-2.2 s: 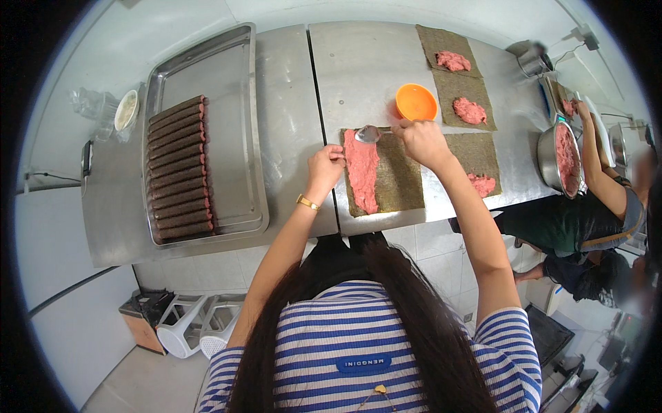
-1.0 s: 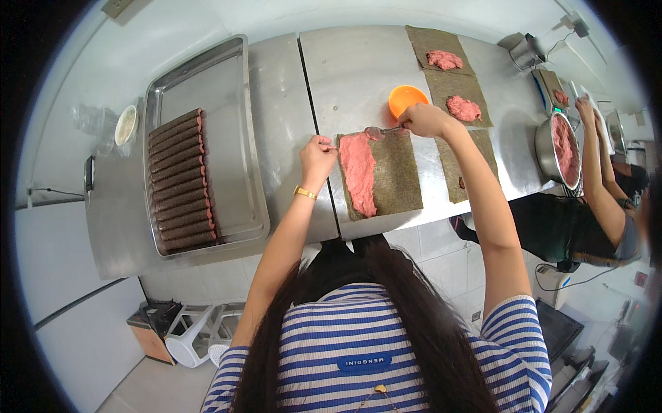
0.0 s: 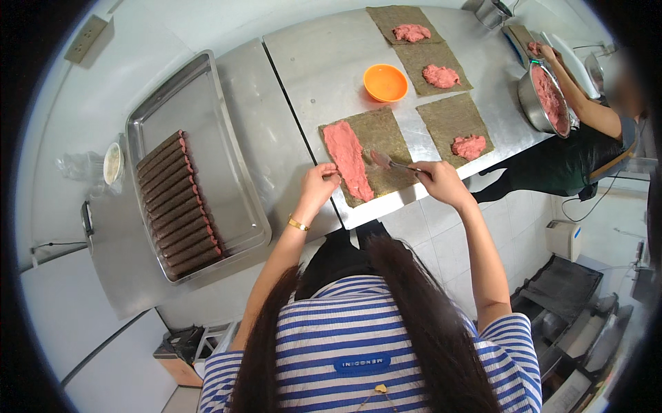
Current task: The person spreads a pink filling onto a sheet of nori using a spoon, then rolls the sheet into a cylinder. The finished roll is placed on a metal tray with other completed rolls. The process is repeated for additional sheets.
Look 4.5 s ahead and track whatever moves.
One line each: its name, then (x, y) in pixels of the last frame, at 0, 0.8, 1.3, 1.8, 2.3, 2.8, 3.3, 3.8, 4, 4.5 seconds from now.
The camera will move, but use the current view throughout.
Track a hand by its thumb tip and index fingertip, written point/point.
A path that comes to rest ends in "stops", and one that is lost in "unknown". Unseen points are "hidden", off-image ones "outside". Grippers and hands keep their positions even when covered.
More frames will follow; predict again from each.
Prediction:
metal spoon: (388, 162) (372, 167) (372, 181) (359, 164) (368, 185) (367, 194) (374, 181) (385, 193) (385, 178) (374, 189)
left hand: (336, 178)/(335, 168) (345, 185)/(345, 175) (340, 186)/(340, 175) (340, 192)/(340, 181) (341, 193)/(340, 181) (343, 196)/(338, 184) (345, 196)/(340, 187) (344, 197)/(339, 186) stops
right hand: (419, 174)/(411, 168) (409, 173)/(396, 166) (413, 176)/(400, 172) (396, 159)/(382, 156) (398, 186)/(395, 182) (397, 195)/(395, 191) (405, 175)/(392, 170) (419, 191)/(406, 182) (419, 178)/(407, 169) (404, 205)/(400, 193)

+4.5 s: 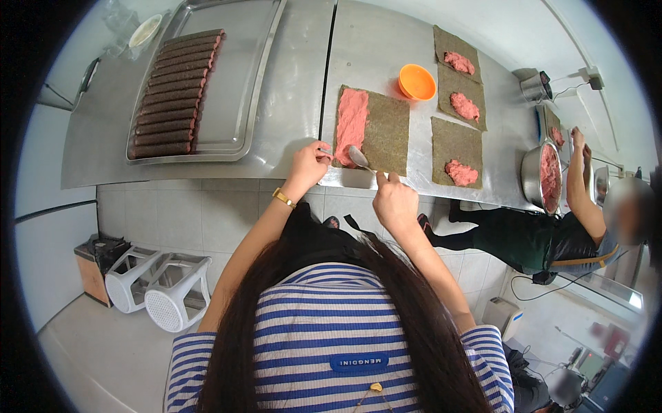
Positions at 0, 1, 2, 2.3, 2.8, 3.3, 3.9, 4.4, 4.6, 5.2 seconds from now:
metal spoon: (362, 162) (357, 163) (360, 115) (362, 137) (357, 164) (375, 160) (365, 127) (362, 132) (364, 157) (361, 97)
right hand: (382, 189)/(383, 178) (390, 167)/(378, 159) (391, 125)/(380, 116) (392, 150)/(390, 147) (383, 178)/(383, 177) (408, 171)/(401, 164) (400, 139)/(389, 127) (392, 150)/(383, 142) (399, 167)/(388, 156) (392, 110)/(384, 101)

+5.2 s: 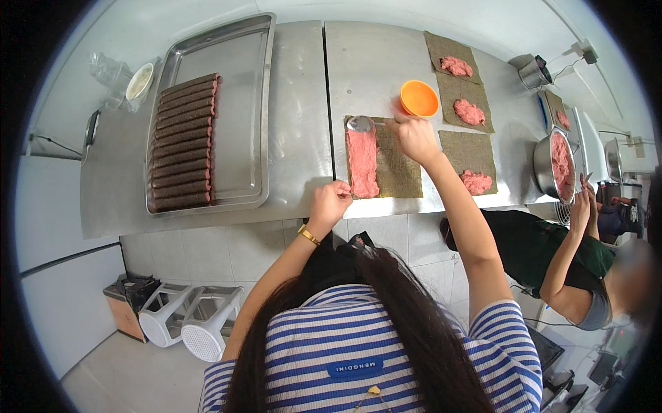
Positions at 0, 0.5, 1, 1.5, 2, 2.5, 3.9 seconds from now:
metal spoon: (367, 124) (369, 124) (374, 130) (381, 114) (400, 148) (384, 178) (373, 165)
right hand: (399, 132)/(390, 124) (400, 129)/(390, 124) (405, 133)/(397, 129) (407, 132)/(401, 123) (401, 174)/(397, 174) (413, 185)/(404, 174) (401, 175)/(394, 170)

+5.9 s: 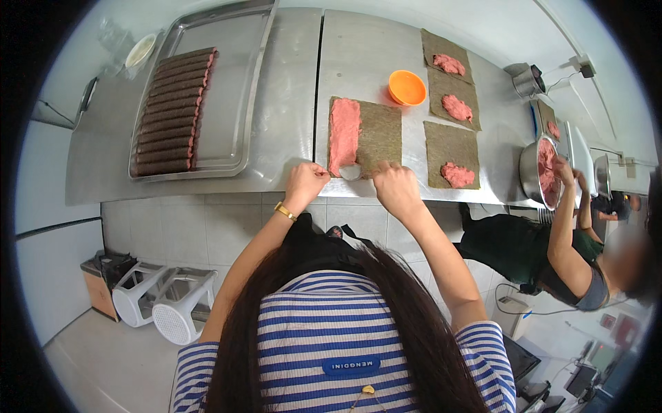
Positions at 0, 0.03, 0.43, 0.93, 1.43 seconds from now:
metal spoon: (356, 172) (357, 169) (371, 163) (359, 171) (351, 158)
right hand: (379, 178)/(382, 179) (380, 177)/(383, 178) (397, 171)/(396, 166) (384, 187)/(381, 172) (380, 175)/(379, 165)

